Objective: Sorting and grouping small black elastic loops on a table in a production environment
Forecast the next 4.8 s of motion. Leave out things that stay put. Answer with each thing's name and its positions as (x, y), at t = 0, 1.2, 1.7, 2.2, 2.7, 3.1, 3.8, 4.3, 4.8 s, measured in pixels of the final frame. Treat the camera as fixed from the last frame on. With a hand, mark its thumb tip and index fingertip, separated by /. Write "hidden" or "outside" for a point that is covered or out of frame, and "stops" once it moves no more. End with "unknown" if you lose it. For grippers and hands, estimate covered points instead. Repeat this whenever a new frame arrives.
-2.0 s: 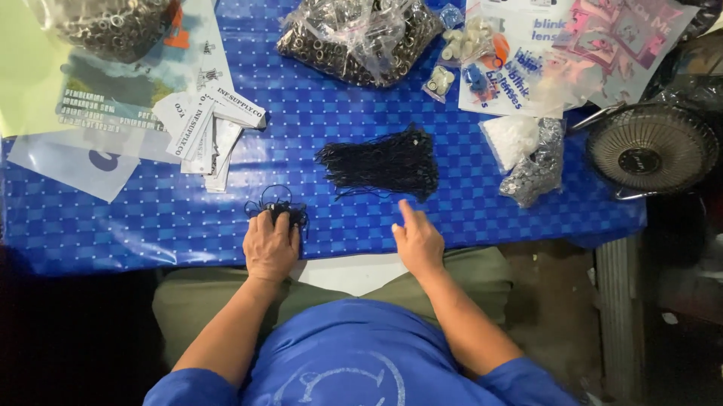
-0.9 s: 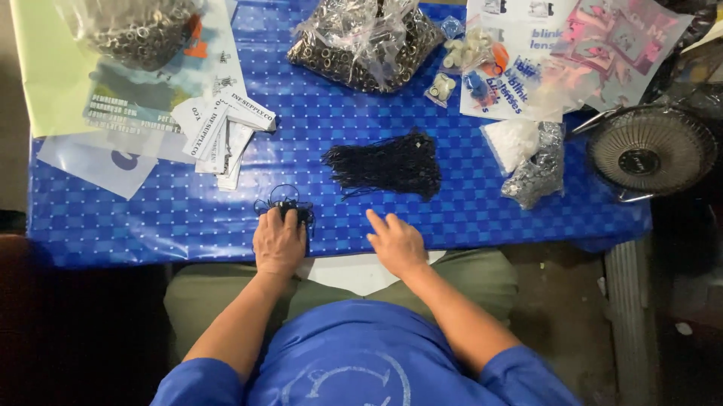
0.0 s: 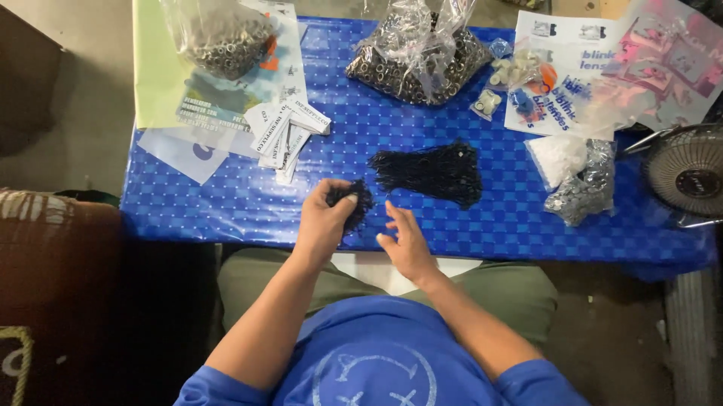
tangled bunch of black elastic loops: (350, 204) (354, 205) (322, 198) (319, 211) stops
single black elastic loop: hidden (364, 229) (382, 217) (417, 212) (413, 213) (416, 206) stops
left hand: (353, 201)/(351, 189) (354, 186)/(352, 180) (320, 181)/(315, 178) (325, 215)/(320, 209) (333, 226)/(329, 217) stops
right hand: (381, 236)/(388, 205) (372, 229)/(366, 233) (420, 226)/(414, 221) (453, 225)/(457, 217) (387, 235)/(385, 214) (389, 215)/(389, 193) (387, 231)/(385, 202) (423, 269)/(435, 236) (403, 254)/(414, 222)

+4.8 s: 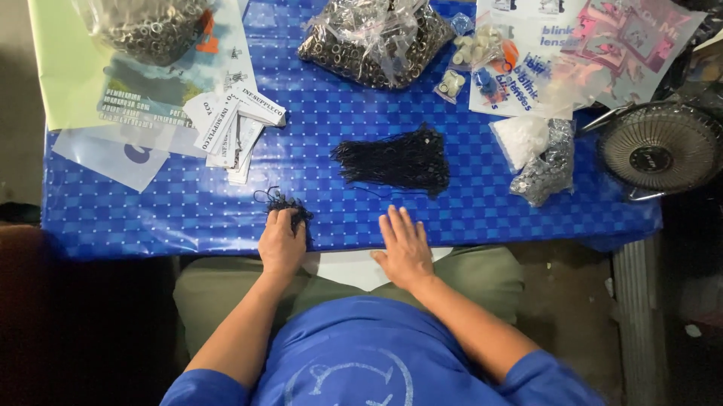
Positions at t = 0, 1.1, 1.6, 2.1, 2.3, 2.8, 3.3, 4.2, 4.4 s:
tangled bunch of black elastic loops: (287, 210) (289, 213) (313, 212) (326, 222) (323, 227) (294, 215) (270, 209) (281, 210) (281, 209)
single black elastic loop: hidden hidden hidden hidden hidden (336, 210) (369, 200) (383, 200) (384, 197)
left hand: (302, 227)/(295, 218) (297, 215)/(293, 207) (313, 190)/(312, 179) (325, 199)/(327, 189) (319, 203)/(322, 194) (291, 192)/(290, 184) (265, 190)/(259, 183) (297, 231)/(291, 220) (298, 231)/(292, 220)
right hand: (375, 249)/(385, 215) (389, 230)/(395, 206) (323, 228)/(326, 193) (355, 204)/(340, 194) (341, 221)/(340, 214) (360, 214)/(356, 216) (404, 204)/(402, 206) (348, 227)/(353, 197) (347, 225)/(349, 195)

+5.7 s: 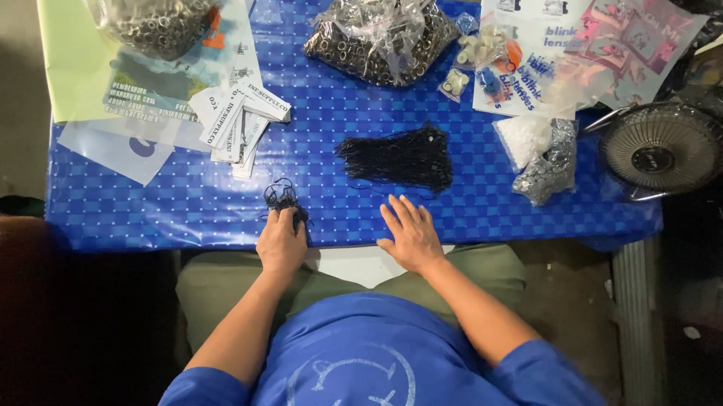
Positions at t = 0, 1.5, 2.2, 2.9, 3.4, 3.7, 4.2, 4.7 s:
tangled bunch of black elastic loops: (284, 203) (302, 197) (263, 188) (248, 213) (248, 210) stops
single black elastic loop: hidden hidden (335, 196) (350, 194) (386, 194) (382, 193) (382, 187) (383, 183)
left hand: (301, 226)/(294, 214) (307, 186)/(305, 173) (264, 169)/(257, 157) (267, 226)/(260, 216) stops
right hand: (379, 238)/(383, 208) (327, 224)/(335, 180) (385, 201)/(382, 194) (383, 219)/(388, 204) (423, 215)/(435, 199) (382, 229)/(381, 213) (366, 230)/(366, 202) (346, 219)/(346, 188)

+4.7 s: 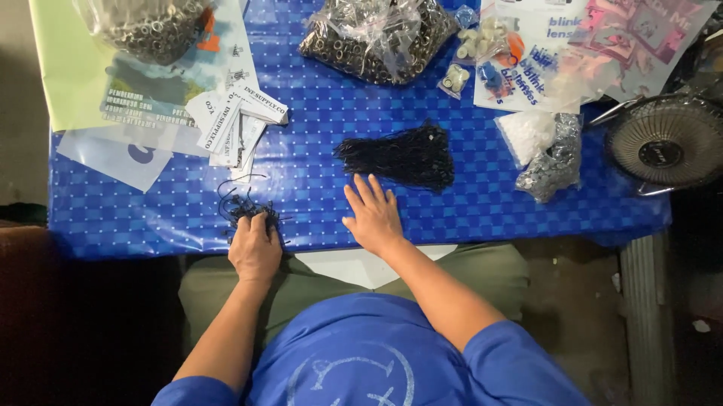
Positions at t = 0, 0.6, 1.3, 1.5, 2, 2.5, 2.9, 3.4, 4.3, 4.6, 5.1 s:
tangled bunch of black elastic loops: (251, 212) (278, 221) (312, 212) (296, 209) (256, 190) (267, 204) stops
single black elastic loop: hidden hidden (354, 215) (350, 217) (371, 216) (384, 213) (387, 207) (391, 186) stops
left hand: (271, 231)/(264, 218) (291, 224)/(286, 212) (314, 204)/(311, 189) (295, 206)/(291, 192) (260, 192)/(254, 177) (277, 220)/(274, 207) (281, 223)/(277, 209) stops
right hand: (349, 222)/(348, 191) (391, 227)/(397, 202) (381, 220)/(373, 214) (388, 218)/(382, 217) (411, 211)/(408, 208) (429, 218)/(427, 205) (355, 231)/(360, 199) (354, 216)/(357, 185) (423, 216)/(434, 196) (434, 219)/(440, 210) (427, 221)/(436, 204)

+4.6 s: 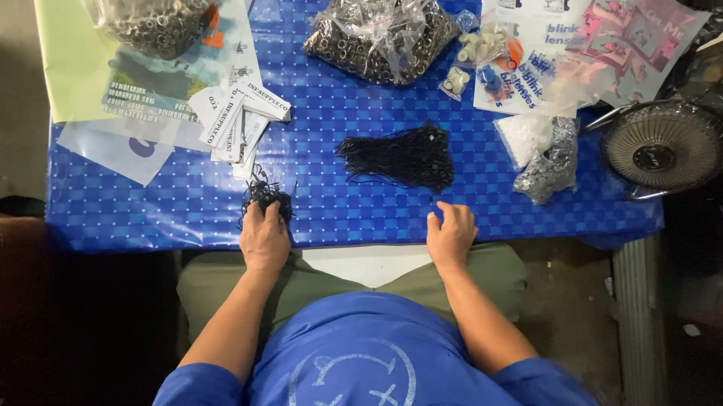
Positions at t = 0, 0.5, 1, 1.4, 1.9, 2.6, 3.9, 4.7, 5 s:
tangled bunch of black elastic loops: (267, 201) (266, 201) (275, 204) (330, 219) (298, 203) (264, 199) (269, 199) stops
single black elastic loop: hidden hidden hidden hidden (349, 210) (383, 206) (386, 189) stops
left hand: (280, 222)/(275, 206) (278, 222)/(275, 207) (283, 206)/(281, 197) (326, 205)/(327, 191) (287, 188)/(282, 170) (276, 221)/(271, 208) (284, 228)/(279, 211) stops
right hand: (431, 217)/(437, 208) (424, 219)/(433, 202) (392, 225)/(391, 208) (356, 225)/(354, 194) (375, 221)/(371, 214) (411, 213)/(415, 195) (378, 218)/(390, 195) (383, 206)/(391, 182) (419, 217)/(422, 202)

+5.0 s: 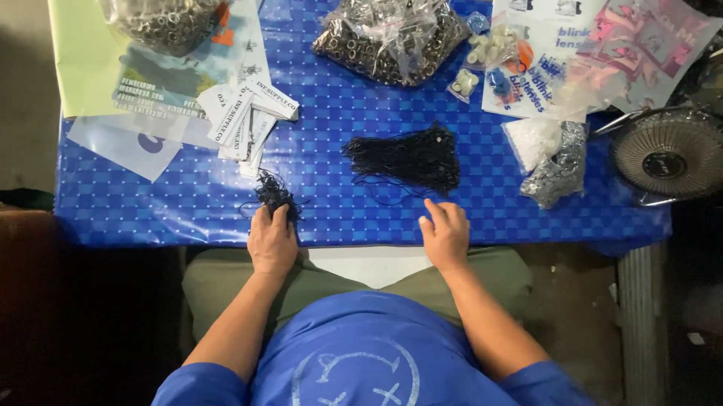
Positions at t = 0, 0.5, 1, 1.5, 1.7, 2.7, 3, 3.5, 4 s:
tangled bunch of black elastic loops: (275, 198) (273, 199) (272, 197) (273, 198) (274, 197) (274, 197) (278, 193) (312, 194) (338, 208)
left hand: (288, 226)/(285, 208) (287, 226)/(283, 209) (287, 225)/(283, 209) (286, 225)/(283, 209) (287, 225)/(284, 209) (286, 225)/(282, 209) (289, 202)/(288, 190) (309, 177)/(311, 166) (341, 194)/(341, 180)
right hand: (424, 218)/(426, 203) (420, 218)/(427, 199) (374, 220)/(379, 192) (409, 215)/(417, 196) (375, 224)/(376, 204) (393, 212)/(412, 187) (393, 215)/(404, 193) (345, 206)/(343, 180) (333, 219)/(333, 218)

